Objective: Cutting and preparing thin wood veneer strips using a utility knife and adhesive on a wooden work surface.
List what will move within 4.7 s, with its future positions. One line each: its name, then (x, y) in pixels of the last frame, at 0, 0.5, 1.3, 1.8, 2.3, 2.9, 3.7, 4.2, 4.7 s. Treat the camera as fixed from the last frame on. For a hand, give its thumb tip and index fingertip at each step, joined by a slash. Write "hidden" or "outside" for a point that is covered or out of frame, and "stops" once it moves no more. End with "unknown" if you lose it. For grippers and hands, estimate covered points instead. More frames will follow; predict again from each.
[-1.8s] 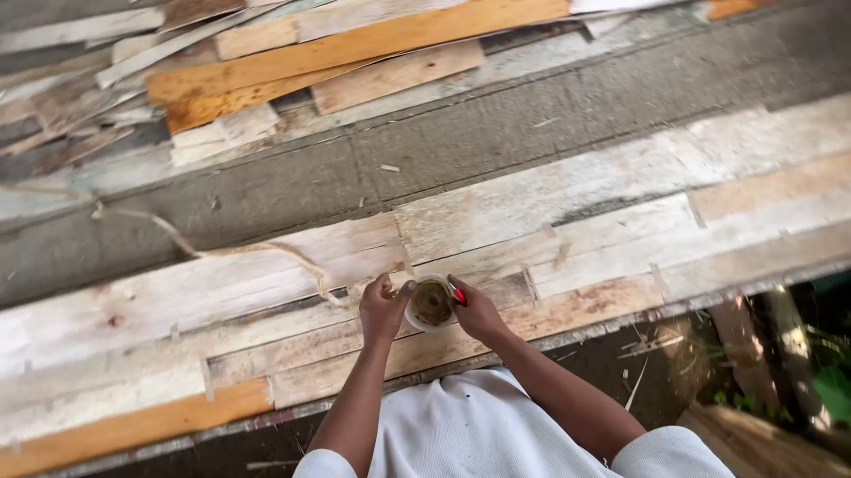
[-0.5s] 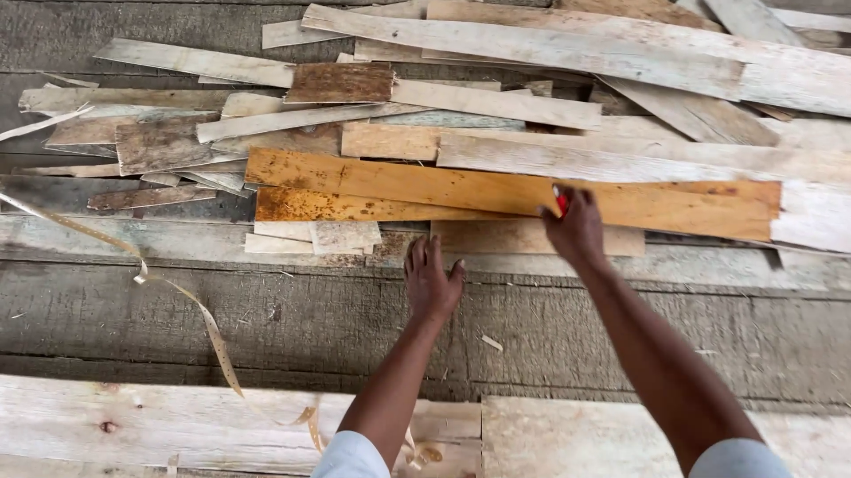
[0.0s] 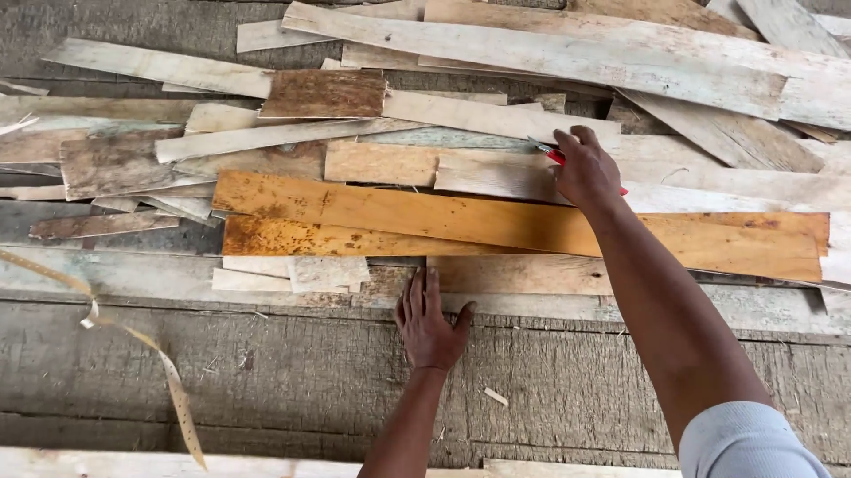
red utility knife: (561, 158) (472, 149) (360, 132) (256, 80) outside outside outside outside outside
long pale veneer strip: (286, 135) (286, 135) (271, 133) (229, 122) (452, 460) outside outside outside outside
left hand: (472, 299)/(431, 266) (477, 307)/(439, 269) (456, 306)/(439, 272) (435, 323)/(411, 279) outside outside outside outside outside
right hand: (557, 171)/(558, 135) (470, 156)/(457, 138) (369, 130)/(347, 123) (254, 111)/(249, 113) outside outside outside outside outside

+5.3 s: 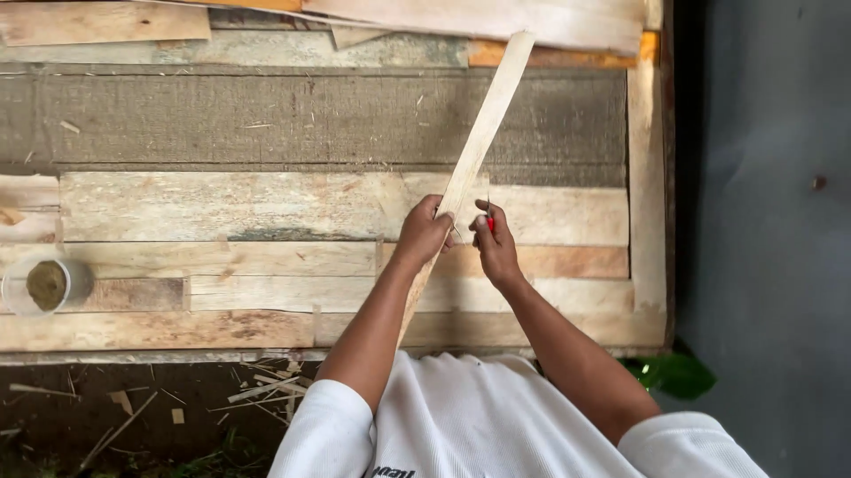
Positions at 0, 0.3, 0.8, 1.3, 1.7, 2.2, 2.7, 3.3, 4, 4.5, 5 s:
red utility knife: (489, 223) (521, 208) (500, 147) (501, 134) (503, 135) (540, 146) (585, 163) (657, 170) (631, 177) (551, 158) (552, 185)
long pale veneer strip: (459, 190) (484, 185) (434, 125) (426, 117) (423, 117) (427, 118) (433, 118) (431, 118) (445, 125) (525, 138) (531, 160)
left hand: (451, 214)/(452, 205) (478, 198)/(480, 183) (452, 121)/(467, 117) (440, 116)/(435, 88) (449, 119)/(435, 86) (452, 121)/(436, 87) (452, 120)/(436, 87) (452, 122)/(436, 89) (467, 133)/(460, 125) (522, 147)/(517, 151) (524, 173)/(527, 180)
right hand: (483, 216)/(478, 205) (512, 207)/(506, 204) (502, 157)/(501, 150) (479, 133)/(476, 133) (484, 133)/(477, 134) (516, 145)/(508, 144) (554, 163)/(543, 157) (622, 168)/(603, 161) (614, 169)/(626, 168) (539, 135)/(544, 137) (539, 168)/(542, 166)

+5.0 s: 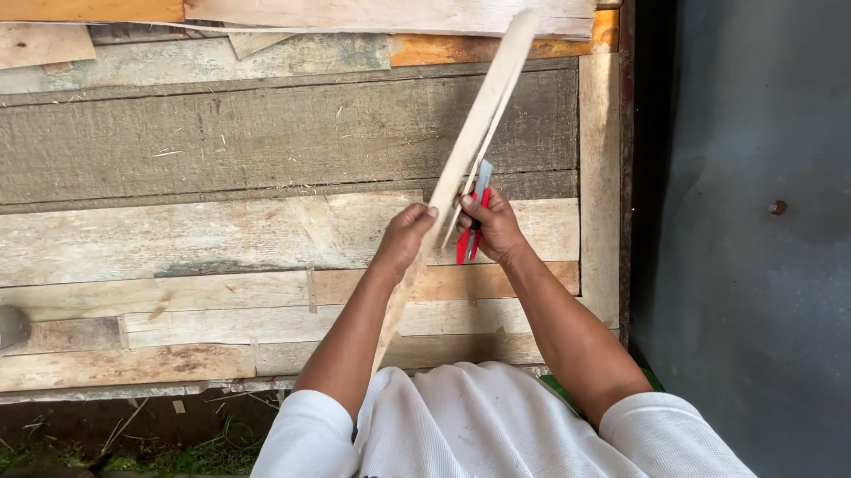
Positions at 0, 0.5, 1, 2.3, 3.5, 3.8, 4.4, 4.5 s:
red utility knife: (476, 214) (493, 213) (484, 237) (512, 191) (592, 201) stops
long pale veneer strip: (445, 193) (398, 210) (367, 221) (361, 119) (383, 197) (401, 196) stops
thin veneer sliver: (483, 146) (471, 150) (433, 189) (459, 75) stops
left hand: (436, 209)/(442, 215) (402, 205)/(410, 217) (369, 201)/(378, 216) (346, 124)/(349, 124) (414, 209)/(417, 190) (431, 207)/(432, 187) (419, 213)/(413, 188) (415, 215)/(409, 189)
right hand: (461, 197)/(465, 192) (479, 212)/(482, 208) (473, 249)/(471, 245) (495, 208)/(496, 200) (580, 201)/(579, 184) stops

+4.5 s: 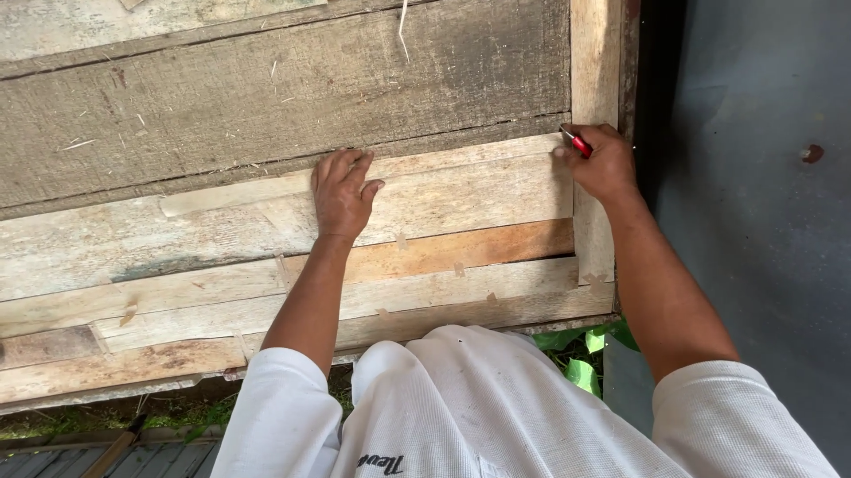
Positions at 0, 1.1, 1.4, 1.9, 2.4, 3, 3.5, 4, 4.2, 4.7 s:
red utility knife: (581, 145) (579, 137) (582, 137) (582, 135) (585, 135) (583, 133) (579, 136) (391, 219) stops
long pale veneer strip: (362, 171) (357, 167) (360, 169) (359, 169) (360, 173) (360, 161) (355, 161) (352, 161) (350, 162) (345, 162)
left hand: (381, 184)/(369, 155) (380, 177)/(372, 156) (381, 180)/(373, 159) (382, 179)/(376, 159) (381, 182)/(376, 160) (379, 171)/(374, 151) stops
right hand: (565, 147)/(566, 126) (564, 144)/(566, 131) (566, 145)/(570, 135) (567, 145)/(570, 137) (565, 145)/(570, 139) (567, 144)/(568, 135) (571, 143)/(573, 125) (383, 199)/(394, 202) stops

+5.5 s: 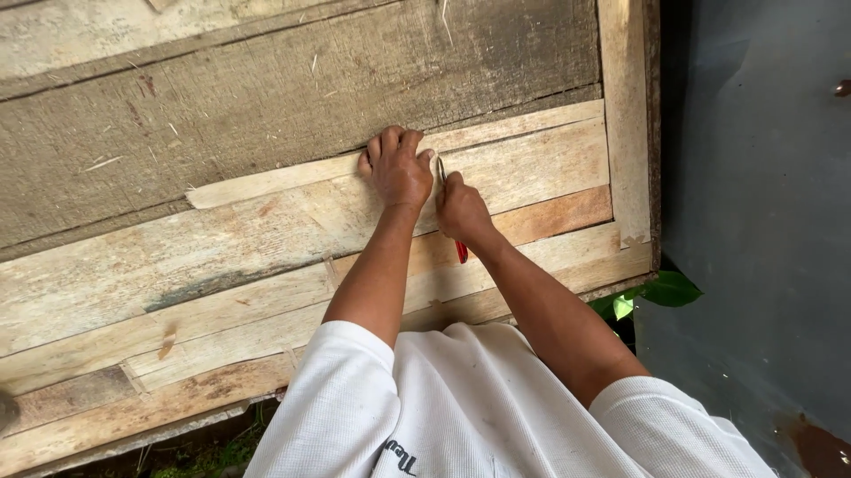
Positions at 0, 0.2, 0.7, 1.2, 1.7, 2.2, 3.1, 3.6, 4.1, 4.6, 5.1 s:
red utility knife: (451, 208) (448, 205) (445, 162) (410, 139) (409, 139) (410, 146) (407, 136) (409, 137) (411, 148) (417, 152) (405, 135)
long pale veneer strip: (398, 153) (390, 145) (379, 129) (354, 114) stops
left hand: (429, 155)/(417, 142) (424, 149)/(413, 131) (405, 130)/(395, 110) (369, 105)/(374, 88) (370, 107)/(379, 90) (374, 107)/(381, 90) (372, 105)/(379, 87) (377, 107)/(379, 90) (373, 108)/(377, 87) stops
right hand: (440, 191)/(446, 196) (438, 195)/(443, 200) (436, 149)/(441, 157) (391, 121)/(406, 130) (391, 120)/(405, 126) (391, 127)/(407, 130) (390, 116)/(403, 121) (386, 112)/(398, 123) (388, 127)/(403, 134) (396, 130)/(410, 142) (385, 114)/(396, 125)

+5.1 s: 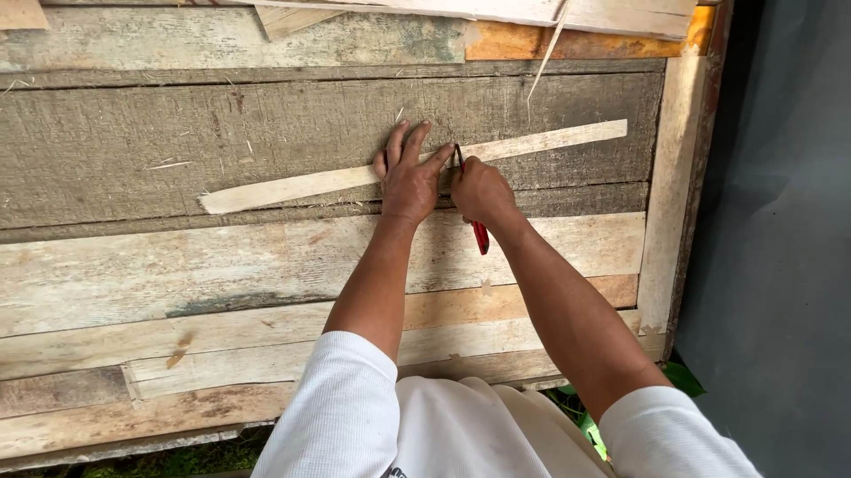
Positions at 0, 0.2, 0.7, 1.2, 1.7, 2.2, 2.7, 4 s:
red utility knife: (469, 198) (472, 200) (473, 217) (541, 253) (689, 224) (664, 207) stops
long pale veneer strip: (415, 165) (415, 164) (418, 165) (326, 177) stops
short pale veneer piece: hidden hidden hidden (558, 148) (575, 155) (592, 216) stops
left hand: (441, 163)/(451, 147) (443, 166)/(451, 150) (440, 163)/(450, 145) (436, 167)/(448, 143) (469, 175)/(475, 157) (498, 224)/(504, 206) (494, 224)/(505, 200) (493, 223)/(499, 209)
right hand: (457, 176)/(461, 186) (456, 179)/(463, 188) (460, 198)/(463, 206) (517, 235)/(517, 237) (677, 213)/(680, 200) (647, 218)/(650, 199) stops

